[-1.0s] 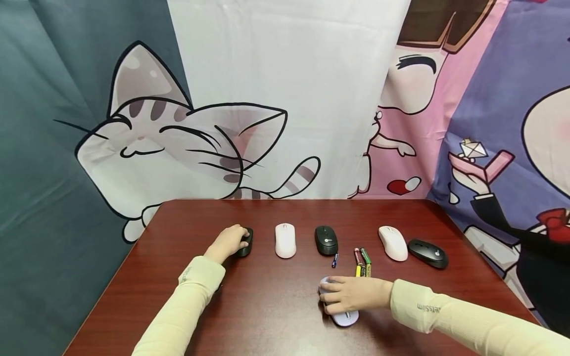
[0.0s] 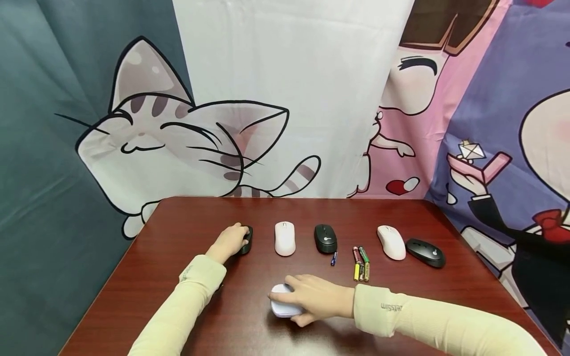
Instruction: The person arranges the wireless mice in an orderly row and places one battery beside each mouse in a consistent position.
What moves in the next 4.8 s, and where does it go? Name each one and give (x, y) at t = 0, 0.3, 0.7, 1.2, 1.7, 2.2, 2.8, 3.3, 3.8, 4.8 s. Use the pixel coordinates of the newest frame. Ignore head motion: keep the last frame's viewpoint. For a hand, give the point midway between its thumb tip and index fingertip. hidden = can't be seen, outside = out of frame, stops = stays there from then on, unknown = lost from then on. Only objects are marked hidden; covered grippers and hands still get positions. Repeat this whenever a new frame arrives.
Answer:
lavender wireless mouse: (292, 302) (274, 308) (257, 305) (242, 295) (234, 297) (226, 300) (229, 298) stops
left hand: (246, 240) (246, 240) (245, 239) (242, 238) (237, 242) (235, 243) (235, 243) (236, 241) (240, 237) (249, 230)
right hand: (280, 312) (259, 309) (239, 297) (226, 284) (220, 282) (214, 285) (218, 283) (216, 283) (227, 252) (378, 206)

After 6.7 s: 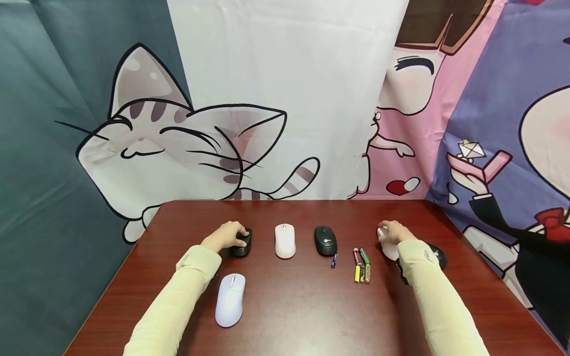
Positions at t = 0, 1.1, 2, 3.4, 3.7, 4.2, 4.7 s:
white wireless mouse: (390, 243) (355, 223) (305, 235) (286, 286) (286, 291) stops
right hand: (381, 235) (347, 209) (294, 223) (272, 271) (274, 279) (273, 285) (272, 285)

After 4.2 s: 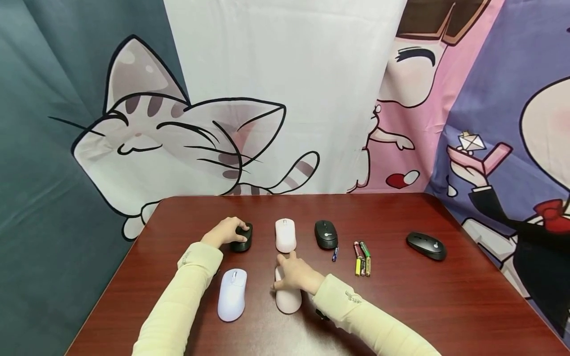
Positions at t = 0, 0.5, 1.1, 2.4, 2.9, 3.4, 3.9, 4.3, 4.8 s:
left hand: (246, 237) (246, 237) (245, 236) (247, 237) (257, 233) (266, 231) (252, 279) (242, 291) (248, 280)
right hand: (275, 280) (273, 281) (273, 274) (359, 230) (382, 236) (409, 230) (420, 234) (418, 238) (417, 241)

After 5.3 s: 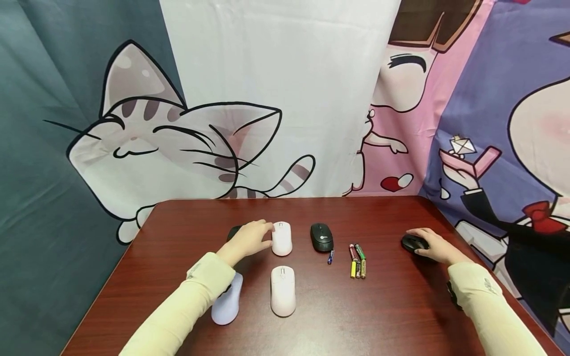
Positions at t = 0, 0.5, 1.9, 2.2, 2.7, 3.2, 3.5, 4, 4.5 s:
black wireless mouse: (418, 246) (417, 247) (394, 236) (372, 242) (342, 257) (330, 278) (329, 285) stops
left hand: (272, 240) (287, 244) (287, 294) stops
right hand: (412, 245) (411, 247) (385, 225) (361, 231) (330, 247) (316, 267) (315, 277) stops

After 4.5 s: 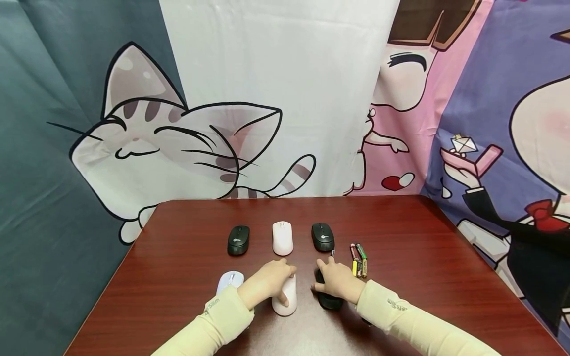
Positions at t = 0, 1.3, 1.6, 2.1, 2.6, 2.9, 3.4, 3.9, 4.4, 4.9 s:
left hand: (289, 295) (288, 294) (287, 296) (304, 278) (332, 253) (335, 250) (336, 253) (339, 255) (339, 257) (327, 251)
right hand: (315, 279) (326, 258) (335, 252) (356, 233) (373, 235) (382, 234) (378, 229) (375, 227) (367, 218) (359, 217)

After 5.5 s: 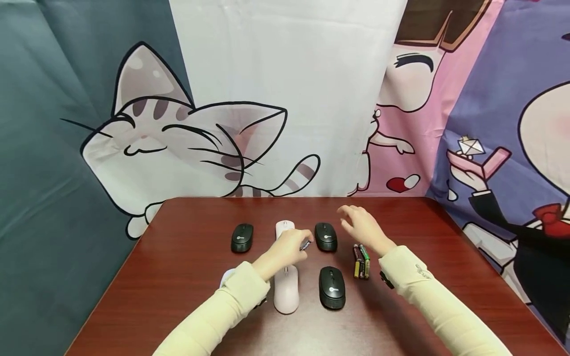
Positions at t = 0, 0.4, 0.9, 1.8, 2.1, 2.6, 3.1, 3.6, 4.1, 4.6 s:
small blue battery: (305, 245) (269, 247) (234, 254) (219, 265) (219, 256) (220, 233) (228, 230) (236, 228) (236, 229) hidden
left hand: (307, 248) (269, 249) (231, 256) (216, 267) (217, 258) (218, 236) (226, 232) stops
right hand: (339, 217) (316, 220) (280, 229) (237, 243) stops

